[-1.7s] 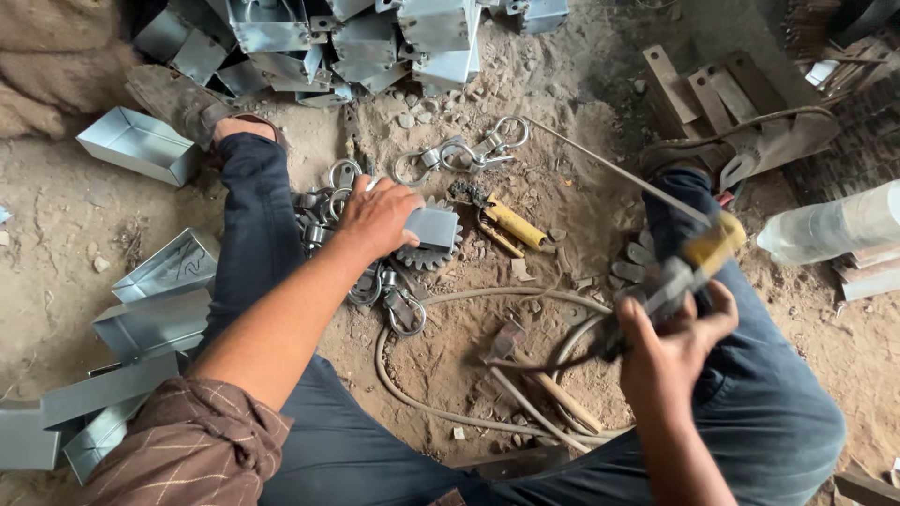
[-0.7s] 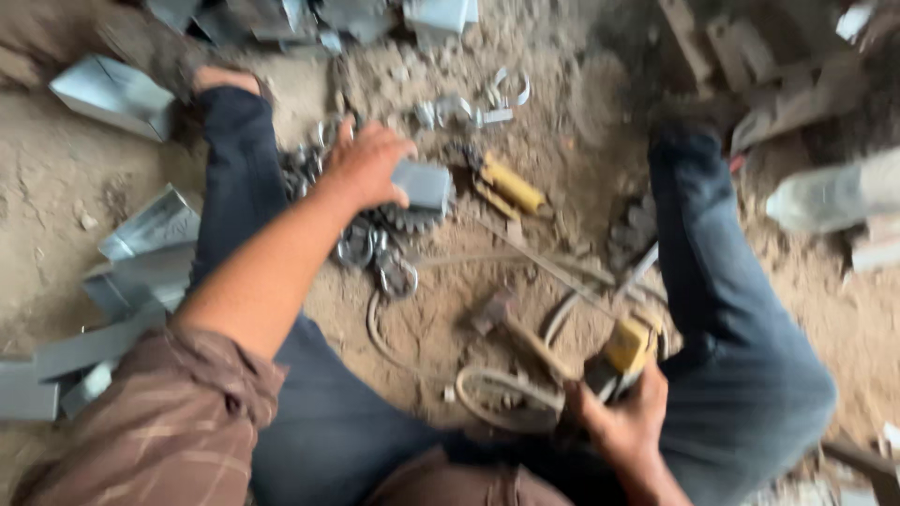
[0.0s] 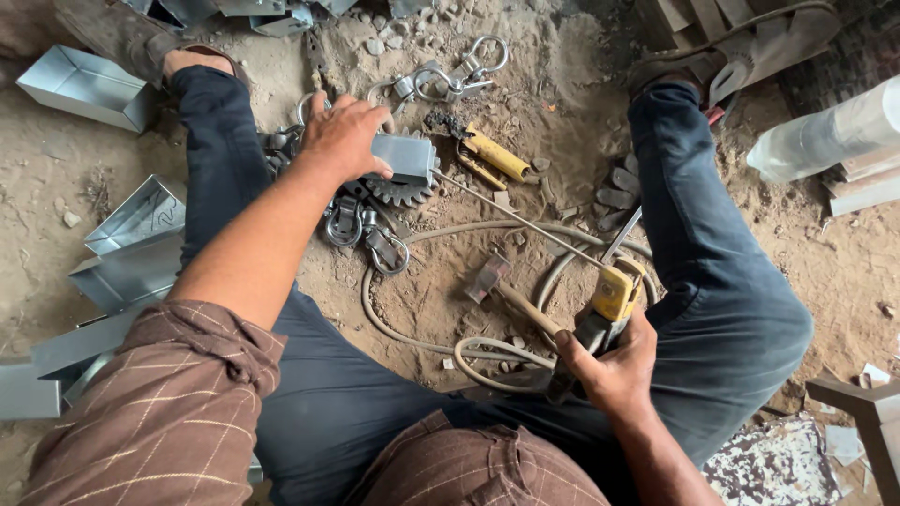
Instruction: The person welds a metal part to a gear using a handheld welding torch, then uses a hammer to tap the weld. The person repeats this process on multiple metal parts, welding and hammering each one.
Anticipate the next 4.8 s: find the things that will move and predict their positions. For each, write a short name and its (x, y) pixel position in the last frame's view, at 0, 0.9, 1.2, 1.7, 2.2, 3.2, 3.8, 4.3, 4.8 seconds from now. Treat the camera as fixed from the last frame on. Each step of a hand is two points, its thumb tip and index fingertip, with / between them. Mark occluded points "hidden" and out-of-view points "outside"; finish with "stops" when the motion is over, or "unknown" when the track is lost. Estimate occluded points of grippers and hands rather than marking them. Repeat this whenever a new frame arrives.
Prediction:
yellow and black welding torch: (602, 320) (606, 322) (602, 322) (607, 321) (602, 323) (599, 321) (601, 322) (597, 319) (623, 321)
left hand: (390, 183)/(386, 122) (388, 180)/(383, 134) (389, 182)/(384, 133) (387, 178)/(382, 136) (387, 163)/(384, 129) (386, 179)/(381, 134) (384, 172)/(382, 132) (386, 180)/(383, 134) (395, 156)/(382, 124)
right hand: (564, 334)/(589, 310) (566, 335)/(591, 318) (560, 336)/(584, 313) (564, 333)/(591, 318) (563, 337)/(587, 318) (559, 335)/(582, 313) (568, 337)/(591, 312) (559, 331)/(584, 314) (585, 329)/(612, 304)

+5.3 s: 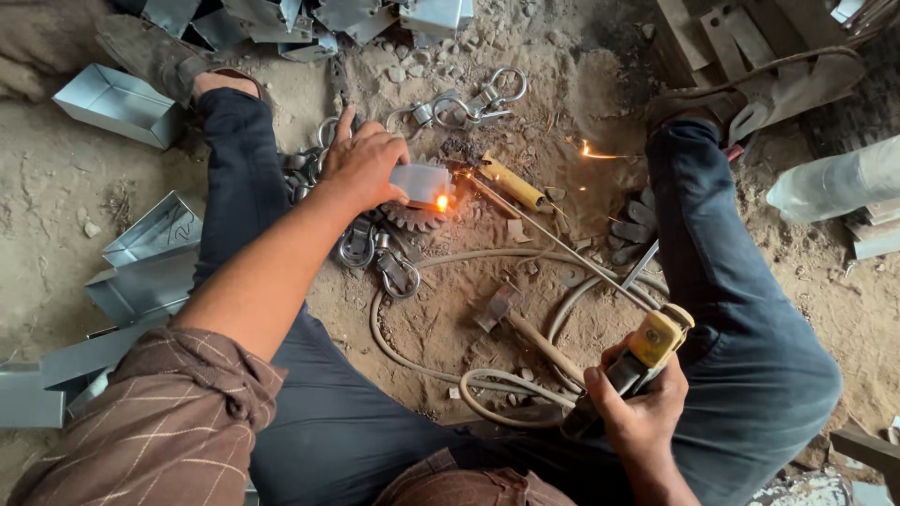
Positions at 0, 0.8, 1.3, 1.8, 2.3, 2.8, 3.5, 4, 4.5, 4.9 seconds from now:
yellow and black welding torch: (637, 363) (622, 356) (623, 356) (624, 356) (617, 356) (617, 360) (616, 361) (612, 362) (640, 349) (626, 344)
open sheet-metal box: (399, 181) (396, 189) (397, 188) (398, 188) hidden hidden (390, 190) (390, 191) (383, 191) (383, 191)
left hand: (404, 205)/(400, 163) (402, 213)/(404, 168) (399, 208)/(401, 170) (398, 207)/(400, 172) (397, 208)/(396, 169) (403, 202)/(401, 174) (391, 215)/(384, 183) (389, 209)/(380, 180) (382, 206)/(365, 201) (383, 217)/(365, 223)
right hand: (592, 369)/(620, 350) (580, 365)/(603, 351) (581, 366)/(605, 352) (583, 365)/(606, 349) (579, 373)/(600, 351) (577, 372)/(596, 354) (577, 371)/(601, 355) (574, 375)/(597, 358) (595, 358)/(622, 339) (583, 356)/(607, 339)

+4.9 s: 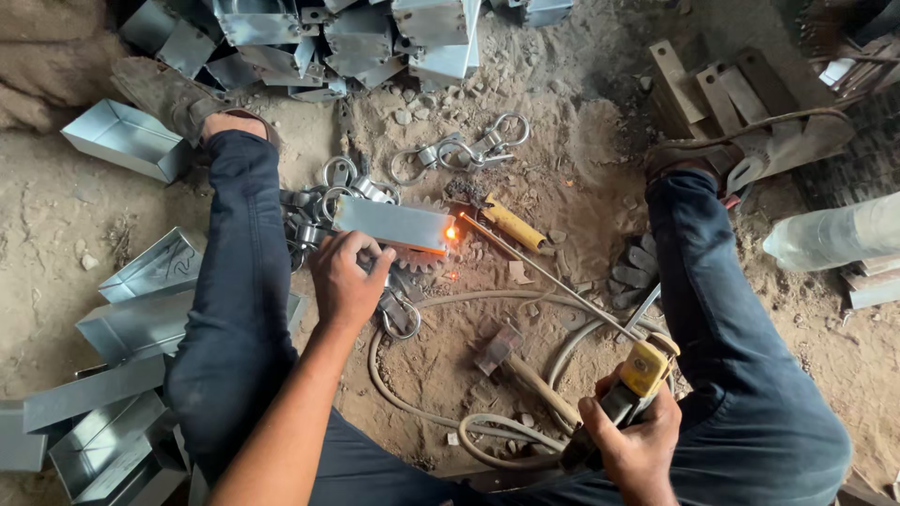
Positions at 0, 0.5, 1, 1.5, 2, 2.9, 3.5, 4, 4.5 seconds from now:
left hand: (392, 252)/(374, 258) (396, 260)/(394, 247) (397, 261)/(395, 245) (397, 261)/(393, 243) (394, 264)/(398, 247) (399, 267)/(389, 269) (400, 267)/(390, 269) (393, 258)/(392, 240) (389, 228)/(394, 221)
right hand: (586, 400)/(609, 383) (579, 397)/(602, 385) (573, 396)/(596, 382) (572, 396)/(595, 385) (574, 403)/(595, 386) (573, 398)/(596, 384) (593, 395)/(618, 380) (594, 384)/(619, 373) (596, 381)/(616, 375)

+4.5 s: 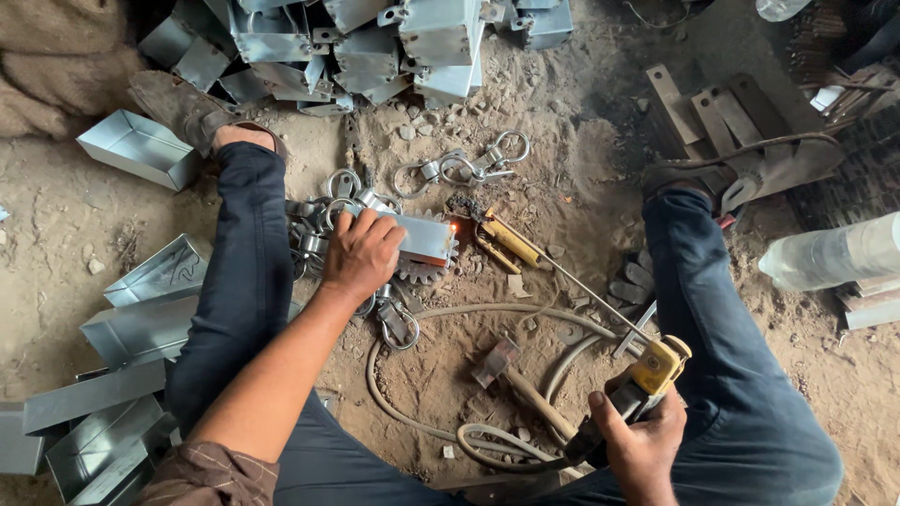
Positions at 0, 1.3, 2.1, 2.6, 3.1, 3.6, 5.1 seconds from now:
yellow and black welding torch: (637, 389) (643, 379) (650, 376) (652, 375) (650, 386) (648, 384) (626, 310)
open sheet-metal box: (399, 236) (456, 285) (398, 254) (396, 241) (398, 244) (399, 239) (396, 245)
left hand: (393, 242)/(397, 235) (434, 266)/(439, 272) (396, 220)/(397, 222) (417, 222)/(415, 224) (412, 270)/(405, 273) (410, 233)/(412, 226) (408, 240)/(405, 223)
right hand: (596, 394)/(616, 388) (604, 383)/(623, 377) (611, 377)/(631, 372) (612, 378)/(634, 370) (611, 385)/(632, 379) (606, 385)/(629, 378) (629, 296)/(619, 296)

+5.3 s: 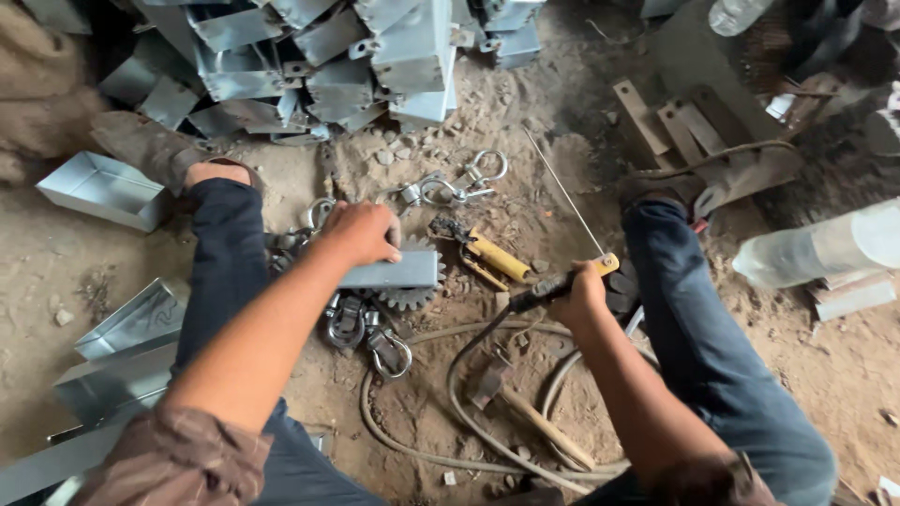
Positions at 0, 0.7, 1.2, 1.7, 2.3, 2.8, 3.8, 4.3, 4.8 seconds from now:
yellow and black welding torch: (570, 281) (547, 263) stops
wooden-handled hammer: (527, 415) (527, 415) (522, 400) (463, 342) (417, 305) (538, 375) (446, 307) (436, 301) (444, 295)
left hand: (394, 258)/(390, 244) (394, 276)/(396, 265) (397, 302)/(396, 221) (397, 300)/(403, 225) (397, 288)/(397, 218) (388, 275)/(409, 255) (389, 265)/(385, 237) stops
right hand: (571, 259)/(567, 269) (520, 362)/(530, 360) (504, 386)/(516, 382) (470, 317)/(477, 349) (428, 290)/(444, 319) (533, 351)/(533, 370) (467, 282)/(451, 313) (446, 262)/(441, 295) (451, 261)/(439, 292)

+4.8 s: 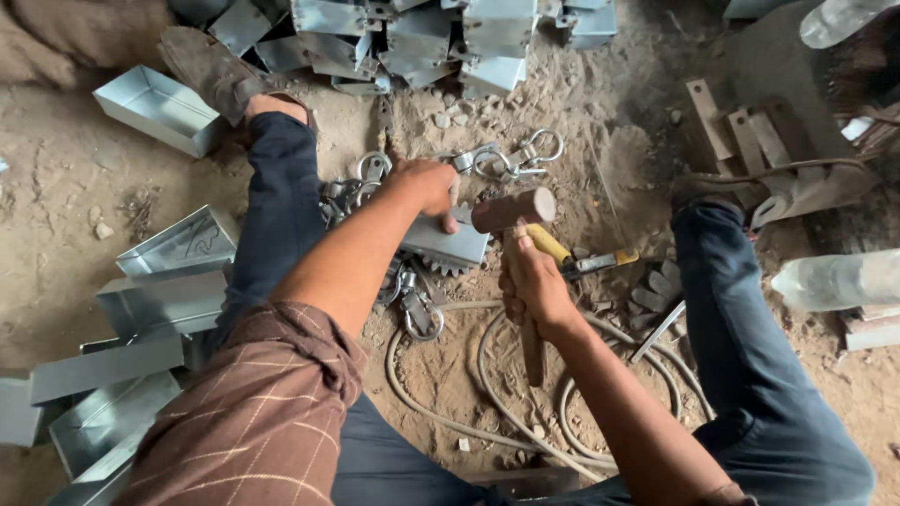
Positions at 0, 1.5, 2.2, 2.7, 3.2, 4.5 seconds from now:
yellow and black welding torch: (596, 263) (596, 263) (596, 263) (589, 256) (686, 264) (661, 408)
open sheet-metal box: (439, 239) (439, 231) (441, 222) stops
wooden-handled hammer: (523, 270) (551, 318) (542, 367) stops
left hand: (451, 233)/(445, 202) (451, 226)/(446, 206) (442, 250)/(452, 213) (443, 248)/(453, 206) (442, 237)/(456, 200) (447, 238)/(454, 194)
right hand: (524, 238)/(505, 267) (544, 292)/(536, 317) (582, 279)/(582, 289) (590, 251)/(588, 262) (661, 273)/(656, 283) (599, 404)/(617, 395)

